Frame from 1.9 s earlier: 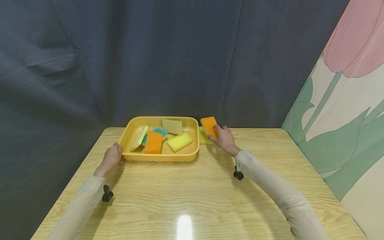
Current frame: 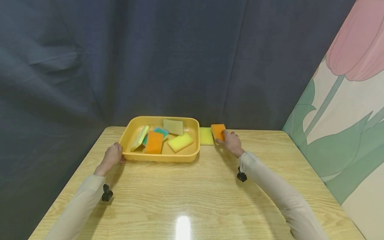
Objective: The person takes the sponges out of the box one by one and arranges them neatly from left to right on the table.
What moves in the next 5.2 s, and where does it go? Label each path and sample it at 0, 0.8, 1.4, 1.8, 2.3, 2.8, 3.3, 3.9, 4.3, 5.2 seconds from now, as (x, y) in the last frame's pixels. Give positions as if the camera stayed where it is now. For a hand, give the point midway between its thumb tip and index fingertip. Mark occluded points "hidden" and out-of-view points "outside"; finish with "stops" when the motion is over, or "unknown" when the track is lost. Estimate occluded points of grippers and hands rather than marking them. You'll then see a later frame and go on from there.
right hand: (224, 137) (225, 142) (224, 143) (225, 144) (225, 144) (226, 142) (224, 138) (222, 136) (220, 135) (210, 136)

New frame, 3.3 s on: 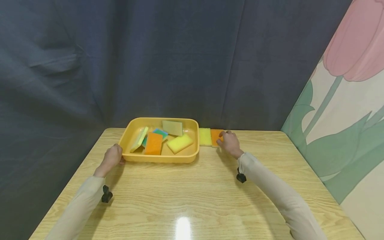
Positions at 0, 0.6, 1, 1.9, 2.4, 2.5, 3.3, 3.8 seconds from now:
right hand: (224, 139) (222, 137) (219, 136) (210, 137) (200, 138) (199, 139) (190, 142) (186, 141)

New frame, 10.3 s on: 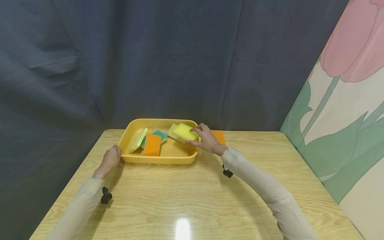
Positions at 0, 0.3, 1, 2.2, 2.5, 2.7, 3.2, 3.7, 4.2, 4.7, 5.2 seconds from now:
yellow sponge: (185, 133) (190, 132) (200, 128) (216, 127) (219, 127) (221, 127) (227, 129) (231, 131) (232, 134) stops
right hand: (193, 137) (197, 136) (206, 135) (221, 133) (224, 134) (226, 134) (231, 135) (234, 137) (236, 139) stops

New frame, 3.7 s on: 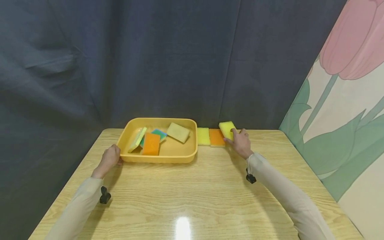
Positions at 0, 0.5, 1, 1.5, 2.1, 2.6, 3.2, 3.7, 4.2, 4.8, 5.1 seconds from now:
right hand: (233, 135) (235, 138) (235, 140) (233, 140) (233, 141) (233, 141) (234, 139) (232, 137) (226, 136) (216, 134) (210, 134)

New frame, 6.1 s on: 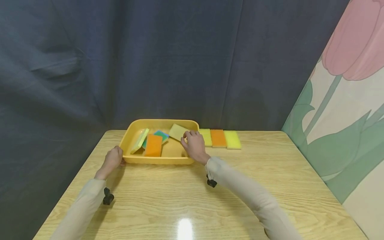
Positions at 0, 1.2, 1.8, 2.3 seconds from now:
right hand: (187, 139) (166, 144) (156, 146) (154, 147)

